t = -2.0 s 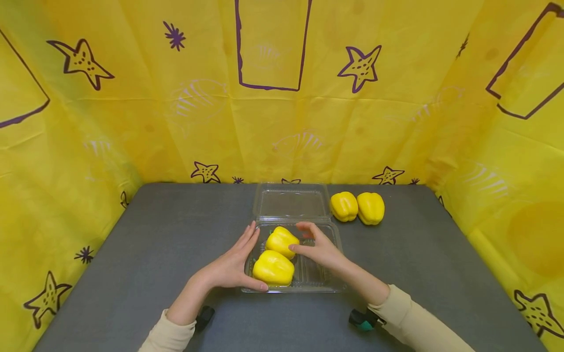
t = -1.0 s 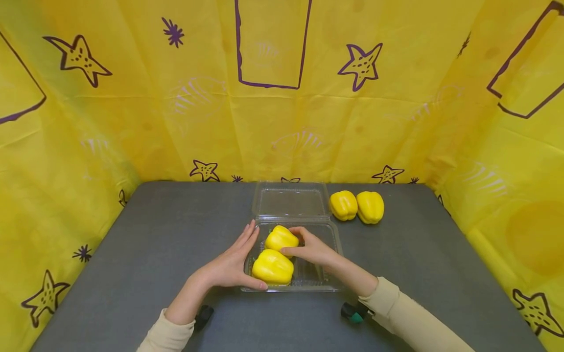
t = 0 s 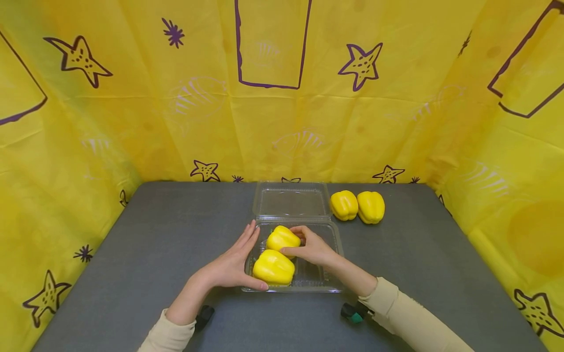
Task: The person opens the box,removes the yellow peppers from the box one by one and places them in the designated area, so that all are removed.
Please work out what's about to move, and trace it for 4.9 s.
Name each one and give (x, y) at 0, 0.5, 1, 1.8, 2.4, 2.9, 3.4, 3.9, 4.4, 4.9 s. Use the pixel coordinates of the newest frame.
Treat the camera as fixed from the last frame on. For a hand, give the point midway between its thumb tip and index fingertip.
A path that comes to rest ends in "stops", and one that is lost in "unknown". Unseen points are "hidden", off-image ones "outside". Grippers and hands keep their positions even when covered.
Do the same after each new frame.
yellow bell pepper: (283, 240) (286, 240) (288, 238) (302, 231) (314, 229) (330, 226) (345, 224) (361, 222) (378, 218) (391, 216)
right hand: (282, 242) (285, 243) (287, 239) (302, 231) (315, 228) (333, 225) (349, 222) (366, 219) (381, 217) (393, 215)

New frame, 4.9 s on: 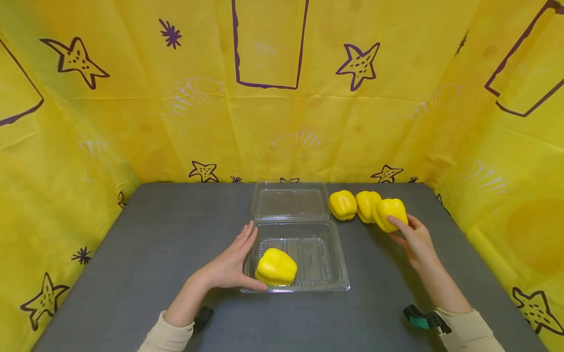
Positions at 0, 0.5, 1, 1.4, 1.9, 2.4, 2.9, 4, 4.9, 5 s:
right hand: (392, 214) (401, 213) (403, 211) (402, 210) (401, 211) (401, 211) (402, 213) (400, 203) (350, 213) (345, 214)

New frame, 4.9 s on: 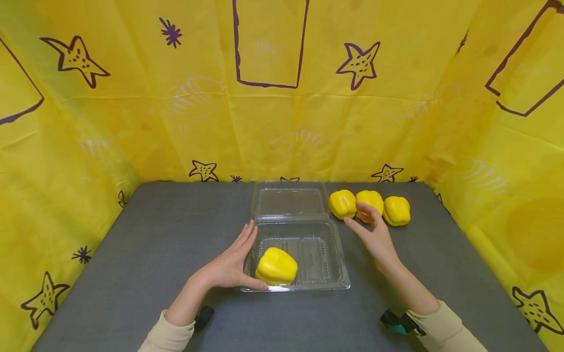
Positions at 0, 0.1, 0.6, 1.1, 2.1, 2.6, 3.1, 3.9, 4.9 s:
yellow bell pepper: (277, 266) (277, 266) (277, 266) (277, 266) (277, 266) (277, 266) (278, 265) (281, 261) (306, 243)
right hand: (350, 212) (345, 214) (319, 226) (292, 246) (275, 260) (274, 264) (274, 268) (278, 263) (306, 243)

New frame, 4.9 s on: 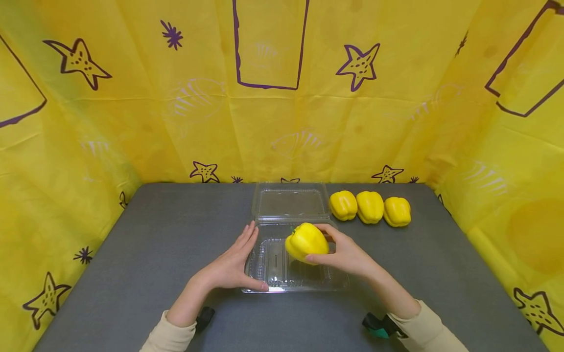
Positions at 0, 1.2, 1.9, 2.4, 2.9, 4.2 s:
yellow bell pepper: (307, 243) (346, 228) (364, 225) (382, 222) (400, 218) hidden
right hand: (306, 244) (350, 225) (369, 223) (387, 220) (405, 218) unknown

